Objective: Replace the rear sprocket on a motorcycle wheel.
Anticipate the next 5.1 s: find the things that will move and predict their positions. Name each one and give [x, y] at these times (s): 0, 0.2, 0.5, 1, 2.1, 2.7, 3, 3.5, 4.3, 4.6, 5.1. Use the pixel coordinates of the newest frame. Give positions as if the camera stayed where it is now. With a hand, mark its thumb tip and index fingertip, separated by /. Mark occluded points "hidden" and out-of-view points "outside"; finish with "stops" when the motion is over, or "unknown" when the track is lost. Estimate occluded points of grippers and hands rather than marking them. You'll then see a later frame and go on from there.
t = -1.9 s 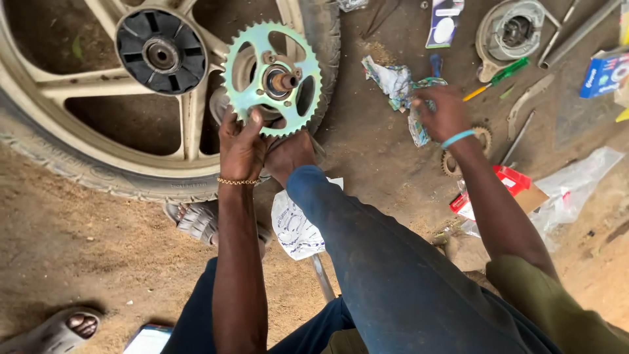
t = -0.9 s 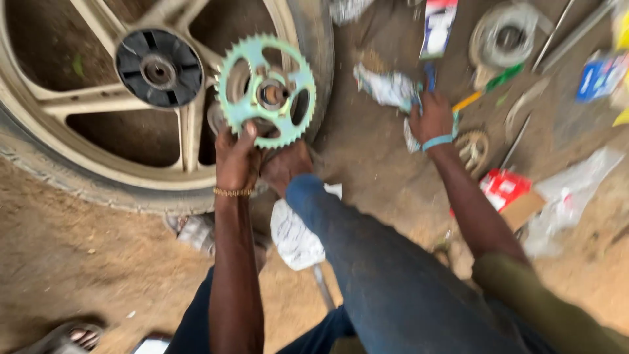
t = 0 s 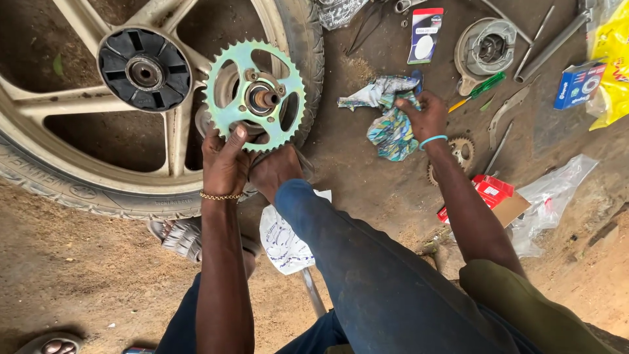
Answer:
blue patterned rag: [391, 113] [393, 113] [387, 111] [376, 102] stops
small curved metal lock plate: hidden hidden hidden [408, 100] [256, 116] [251, 117] [250, 113] [246, 112] [248, 113] stops
left hand: [241, 127]/[236, 111] [241, 127]/[236, 111] [242, 125]/[236, 108] [242, 122]/[236, 105] [229, 128]/[225, 106] stops
right hand: [398, 101]/[408, 105] [427, 91]/[432, 95] [403, 103]/[408, 97] [411, 111]/[417, 99] [277, 112]/[282, 96] [269, 109]/[280, 97] [266, 106]/[280, 94] [268, 118]/[274, 105] [260, 126]/[260, 109] [263, 125]/[264, 108] [263, 124]/[266, 108]

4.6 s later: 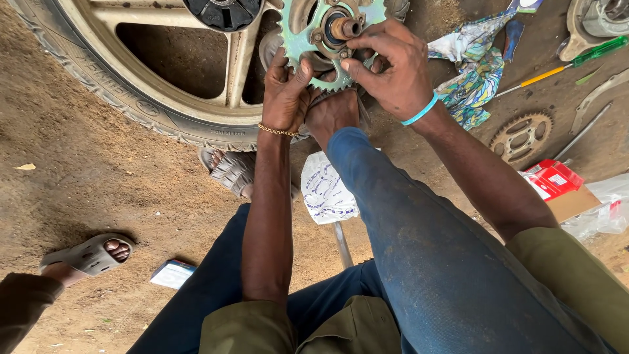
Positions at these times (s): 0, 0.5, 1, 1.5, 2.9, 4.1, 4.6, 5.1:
green-silver sprocket with hub: [333, 29] [335, 29] [341, 17] [336, 21] [321, 23] [314, 31] [316, 30] [321, 26]
left hand: [307, 63]/[306, 42] [310, 62]/[307, 40] [312, 59]/[310, 36] [309, 63]/[307, 43] [303, 64]/[298, 36] [303, 65]/[298, 35] [306, 64]/[299, 37] [307, 59]/[300, 31]
right hand: [344, 66]/[350, 46] [344, 66]/[351, 47] [412, 36]/[419, 27] outside [314, 47]/[304, 28] [317, 50]/[311, 37] [311, 44]/[317, 29] [324, 32]/[313, 21]

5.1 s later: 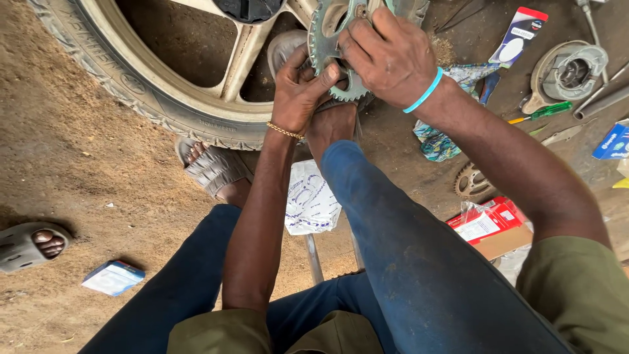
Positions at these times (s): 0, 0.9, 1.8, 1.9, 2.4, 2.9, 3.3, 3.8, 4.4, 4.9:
green-silver sprocket with hub: [350, 41] [367, 23] [370, 3] [371, 1] outside [363, 7] [363, 8] [362, 13] [361, 22] [357, 33]
left hand: [333, 69]/[326, 41] [342, 45]/[330, 18] [356, 41]/[343, 14] [358, 43]/[345, 17] [355, 41]/[341, 10] [353, 44]/[340, 16] [353, 45]/[340, 16] [353, 48]/[340, 18] [353, 49]/[342, 21] [352, 50]/[341, 23]
right hand: [358, 47]/[350, 34] [395, 36]/[389, 25] [384, 42]/[390, 27] [380, 41]/[387, 26] [375, 37]/[382, 19] [380, 45]/[381, 25] [376, 42]/[382, 29] [377, 46]/[377, 30] [374, 45]/[384, 39] [372, 48]/[378, 33]

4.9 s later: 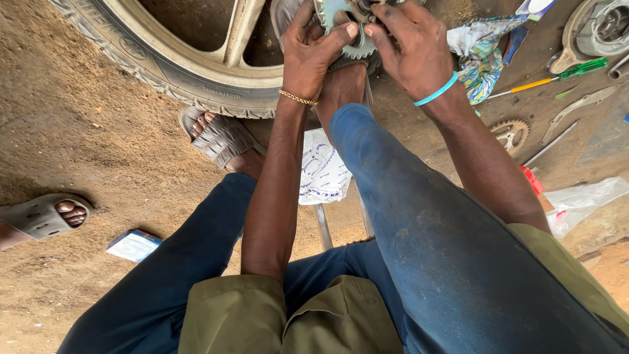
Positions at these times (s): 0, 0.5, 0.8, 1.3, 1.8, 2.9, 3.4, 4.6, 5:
green-silver sprocket with hub: [356, 12] [354, 8] [355, 13] [357, 17] [355, 30] [355, 36] [357, 40] [352, 42] [357, 28]
left hand: [350, 31]/outside [349, 29]/outside [349, 29]/outside [349, 28]/outside [347, 28]/[338, 7] [346, 30]/[338, 10] [347, 31]/[342, 27] [346, 32]/[339, 17] [346, 30]/[336, 7]
right hand: [372, 29]/[379, 12] [372, 22]/[392, 12] [379, 23]/[381, 11] [387, 20]/[384, 8] [376, 28]/[377, 26] [379, 27]/[377, 24] [381, 30]/[380, 28] [371, 23]/[377, 29] [387, 28]/[391, 19]

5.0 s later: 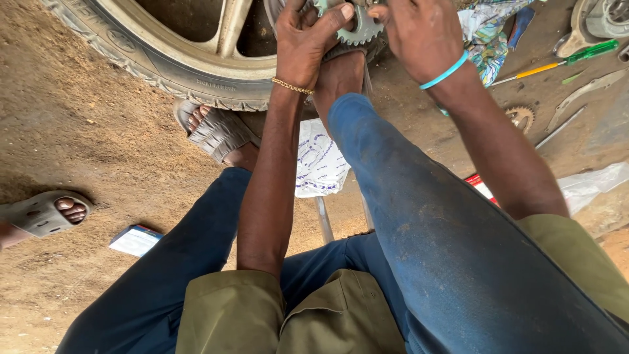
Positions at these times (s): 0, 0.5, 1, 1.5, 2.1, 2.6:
green-silver sprocket with hub: [356, 14] outside outside outside outside outside
left hand: [344, 15]/outside outside outside outside outside outside
right hand: [386, 13]/[390, 3] outside outside outside outside outside/[399, 3]

